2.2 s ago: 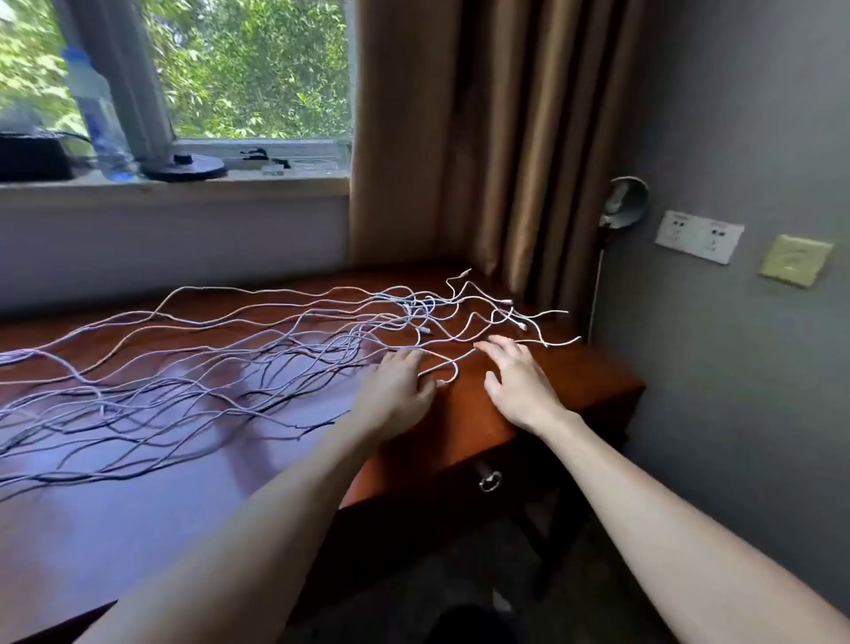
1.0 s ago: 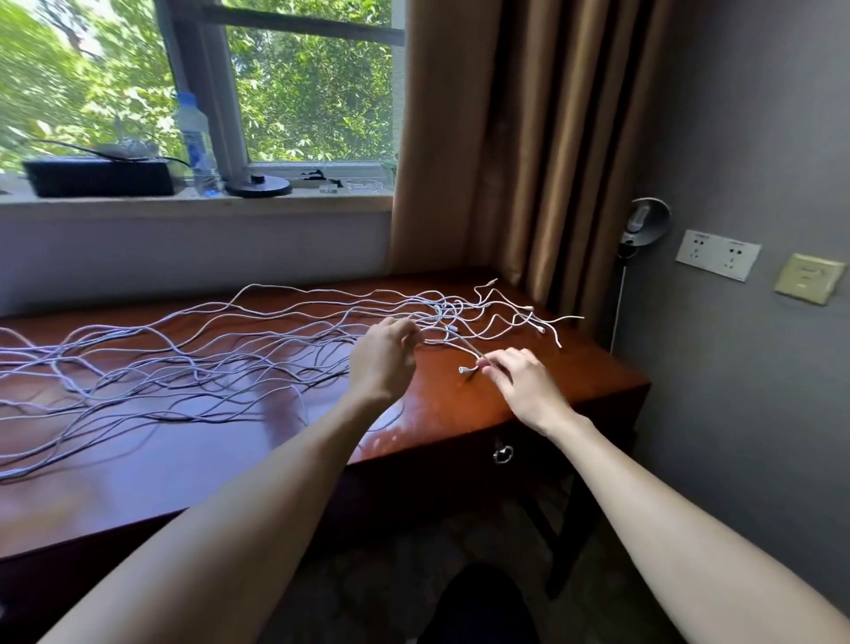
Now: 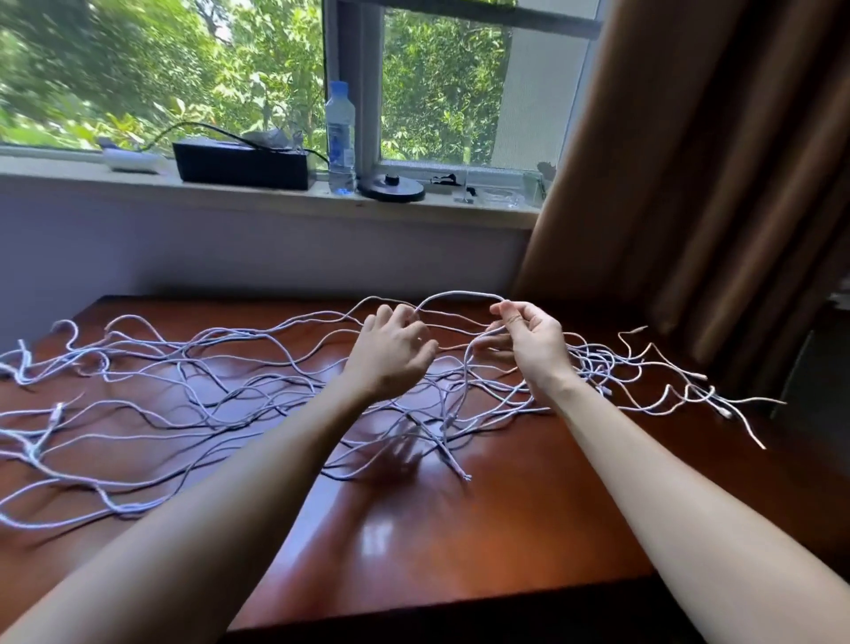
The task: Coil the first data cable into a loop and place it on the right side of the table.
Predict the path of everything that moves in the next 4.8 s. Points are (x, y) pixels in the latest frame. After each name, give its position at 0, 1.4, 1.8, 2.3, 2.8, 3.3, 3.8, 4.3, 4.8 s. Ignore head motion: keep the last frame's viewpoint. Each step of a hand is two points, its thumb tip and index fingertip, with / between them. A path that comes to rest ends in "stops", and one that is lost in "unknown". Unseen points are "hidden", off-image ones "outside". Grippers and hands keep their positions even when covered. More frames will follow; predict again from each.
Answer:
white data cable: (458, 293) (408, 274) (413, 277) (410, 299) (387, 323) (378, 330) (400, 321) (408, 336) (392, 337)
left hand: (435, 342)/(422, 343) (387, 290)/(387, 293) (396, 289)/(401, 306) (368, 286)/(387, 289) (340, 279)/(354, 265) (336, 283)/(352, 272) (385, 299)/(401, 299) (402, 342)/(407, 389) (366, 336)/(371, 378)
right hand: (501, 306)/(491, 315) (433, 287)/(431, 294) (436, 277)/(430, 289) (437, 313)/(437, 317) (407, 333)/(396, 328) (406, 349)/(395, 335) (412, 312)/(429, 300) (425, 334)/(435, 326) (423, 340)/(424, 336)

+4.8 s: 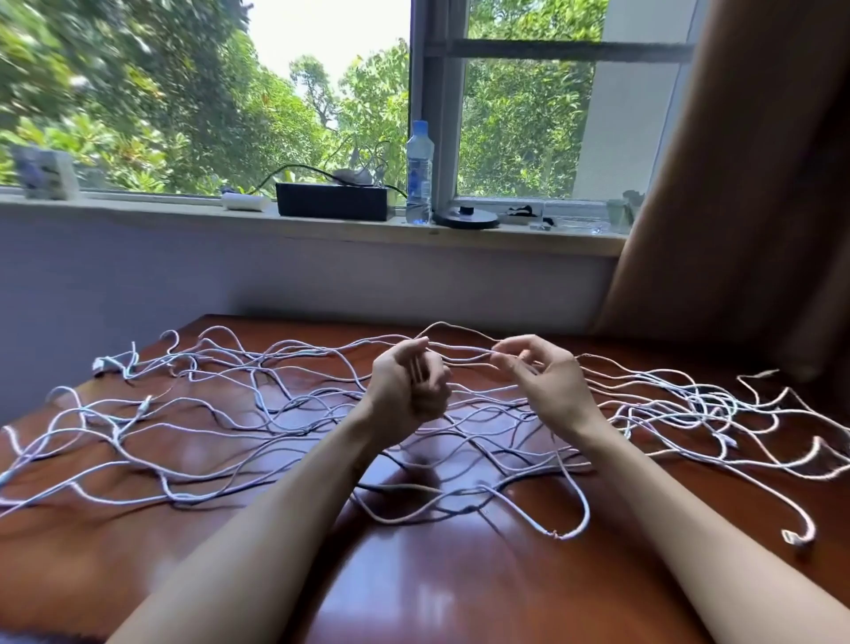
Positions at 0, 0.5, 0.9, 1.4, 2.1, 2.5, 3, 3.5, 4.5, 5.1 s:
white data cable: (458, 348) (451, 356) (439, 367) (409, 363) (452, 370) (466, 360) (462, 352) (444, 344) (409, 353) (419, 356)
left hand: (430, 347)/(433, 388) (393, 312)/(421, 313) (378, 324)/(400, 330) (396, 316)/(390, 296) (446, 353)/(450, 330) (464, 369)/(441, 396) (438, 356)/(425, 410) (423, 339)/(427, 383) (410, 315)/(434, 311) (441, 351)/(452, 377)
right hand: (492, 355)/(493, 351) (478, 373)/(473, 372) (487, 387)/(490, 392) (448, 428)/(442, 426) (471, 372)/(493, 376) (489, 361)/(501, 358) (507, 350)/(499, 341) (508, 355)/(504, 349) (464, 398)/(462, 393) (494, 372)/(484, 357)

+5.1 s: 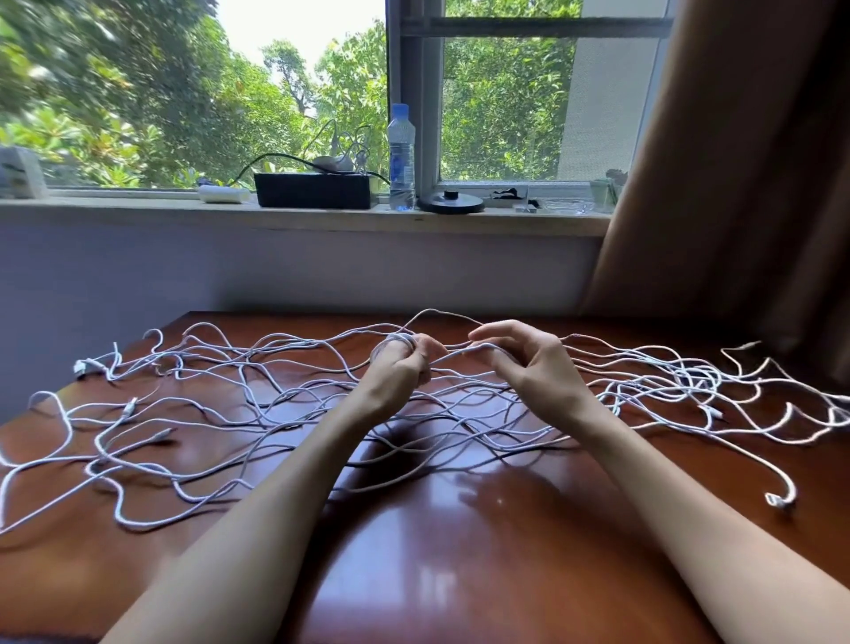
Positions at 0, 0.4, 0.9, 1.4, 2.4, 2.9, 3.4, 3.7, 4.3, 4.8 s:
white data cable: (409, 343) (410, 343) (437, 324) (398, 336) (371, 328) (384, 326) (404, 341) (409, 342) (411, 363) (389, 338)
left hand: (430, 336)/(443, 362) (443, 344)/(419, 378) (430, 338)/(437, 397) (402, 317)/(408, 355) (375, 301)/(400, 296) (406, 329)/(425, 335) (449, 364)/(435, 375) (436, 341)/(436, 387) (428, 338)/(436, 393) (396, 317)/(410, 350)
right hand: (484, 356)/(474, 341) (487, 350)/(493, 334) (511, 326)/(496, 316) (499, 346)/(497, 335) (454, 392)/(435, 380) (474, 364)/(458, 345) (488, 340)/(491, 316) (486, 350)/(486, 331) (506, 329)/(492, 319) (492, 349)/(499, 356)

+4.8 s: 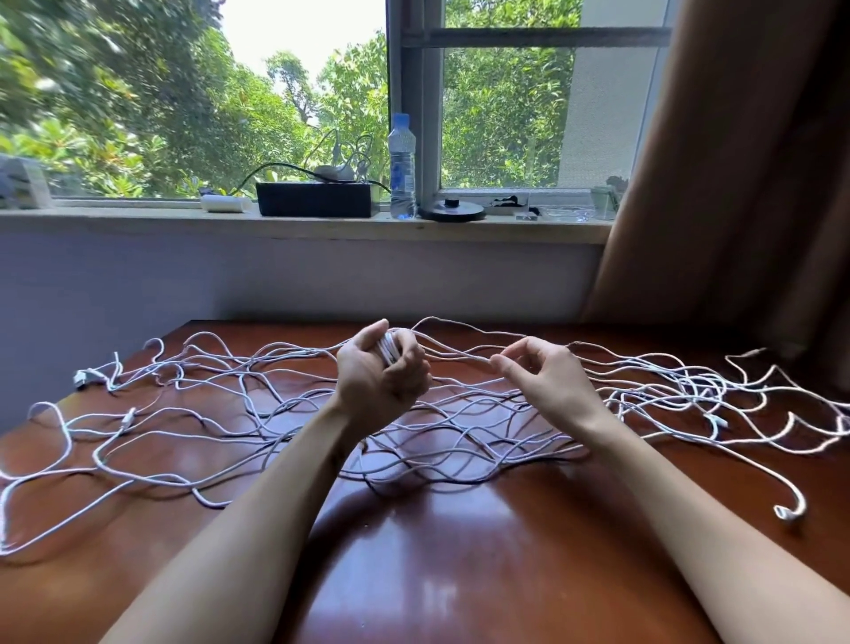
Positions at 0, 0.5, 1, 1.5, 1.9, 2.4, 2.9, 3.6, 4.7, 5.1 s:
white data cable: (389, 348) (392, 335) (383, 338) (391, 343) (409, 360) (421, 376) (402, 355) (397, 349) (437, 385) (445, 392)
left hand: (396, 326)/(411, 360) (392, 311)/(406, 289) (411, 323)/(427, 310) (422, 335)/(431, 370) (454, 376)/(422, 402) (437, 346)/(447, 412) (412, 329)/(425, 374) (392, 321)/(399, 307) (408, 318)/(488, 376) (424, 324)/(461, 411)
right hand: (493, 358)/(500, 365) (461, 407)/(451, 401) (454, 396)/(438, 377) (482, 370)/(473, 359) (483, 353)/(482, 340) (495, 354)/(490, 335) (498, 353)/(502, 357) (458, 406)/(443, 393) (458, 383)/(460, 354) (451, 391)/(442, 354)

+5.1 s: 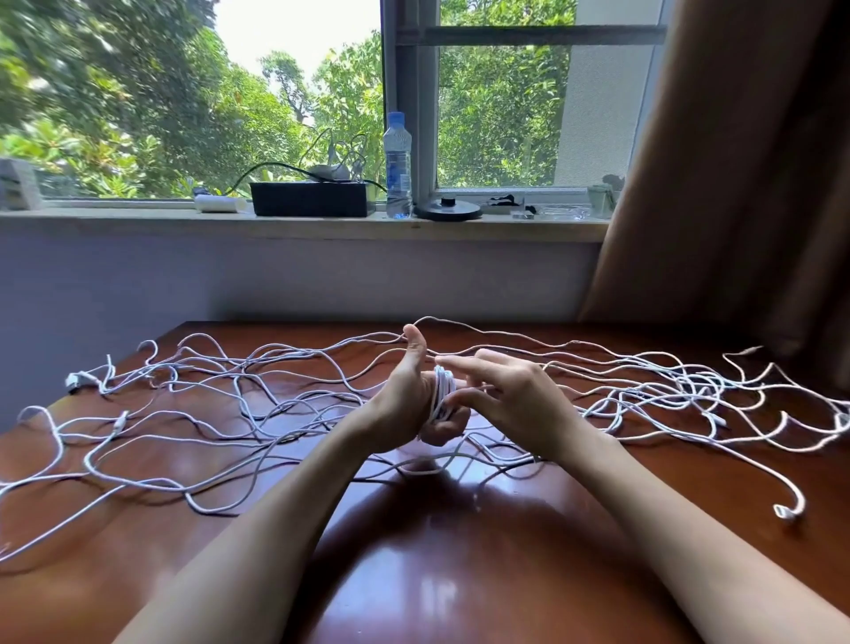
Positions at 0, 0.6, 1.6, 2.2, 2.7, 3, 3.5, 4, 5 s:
white data cable: (442, 393) (447, 402) (474, 376) (476, 397) (481, 407) (474, 393) (464, 370) (438, 358) (479, 381)
left hand: (421, 324)/(458, 412) (421, 328)/(481, 431) (462, 355)/(471, 375) (460, 370)/(462, 390) (467, 375)/(466, 396) (458, 366)/(462, 386) (442, 345)/(454, 364) (409, 335)/(424, 362) (462, 354)/(450, 382)
right hand: (448, 392)/(439, 355) (457, 395)/(457, 380) (488, 355)/(494, 368) (502, 339)/(503, 355) (515, 318)/(508, 335) (511, 336)/(515, 340) (498, 362)/(497, 368) (454, 401)/(454, 399) (494, 343)/(492, 361)

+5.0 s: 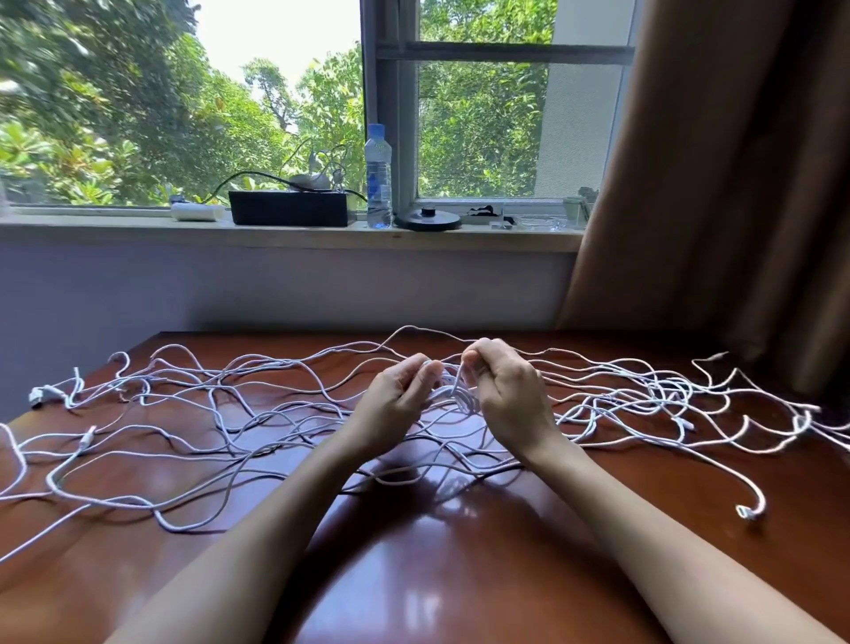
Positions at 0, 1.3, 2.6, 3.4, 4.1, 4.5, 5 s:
white data cable: (456, 390) (469, 379) (431, 372) (462, 392) (465, 411) (470, 413) (469, 404)
left hand: (439, 364)/(427, 392) (444, 364)/(447, 385) (410, 353)/(411, 377) (441, 375)/(440, 394) (438, 392)/(437, 409) (445, 396)/(440, 412) (445, 388)/(438, 394)
right hand: (470, 353)/(468, 371) (478, 359)/(477, 369) (445, 376)/(447, 379) (477, 361)/(464, 365) (467, 390)/(458, 388) (474, 386)/(466, 389) (467, 385)/(465, 381)

